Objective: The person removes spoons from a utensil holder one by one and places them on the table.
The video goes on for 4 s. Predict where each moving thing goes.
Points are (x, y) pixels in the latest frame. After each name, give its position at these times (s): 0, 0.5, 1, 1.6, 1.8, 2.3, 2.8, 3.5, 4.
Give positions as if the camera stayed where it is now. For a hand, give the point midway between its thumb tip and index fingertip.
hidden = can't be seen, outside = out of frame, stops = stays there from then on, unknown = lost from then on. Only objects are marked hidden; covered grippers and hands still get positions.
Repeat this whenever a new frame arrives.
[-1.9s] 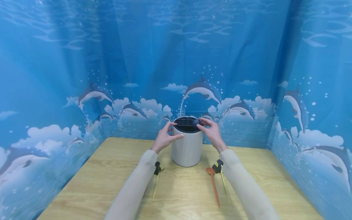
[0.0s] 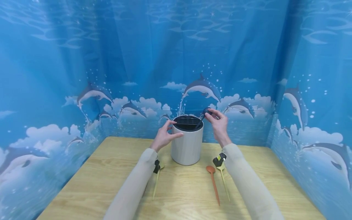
dark blue plastic spoon: (203, 117) (207, 115) (210, 115) (210, 125) (212, 130) (219, 143) (223, 155) (232, 167) (233, 173)
right hand: (207, 111) (213, 108) (222, 105) (217, 111) (217, 115) (219, 129) (221, 140) (228, 151) (228, 159)

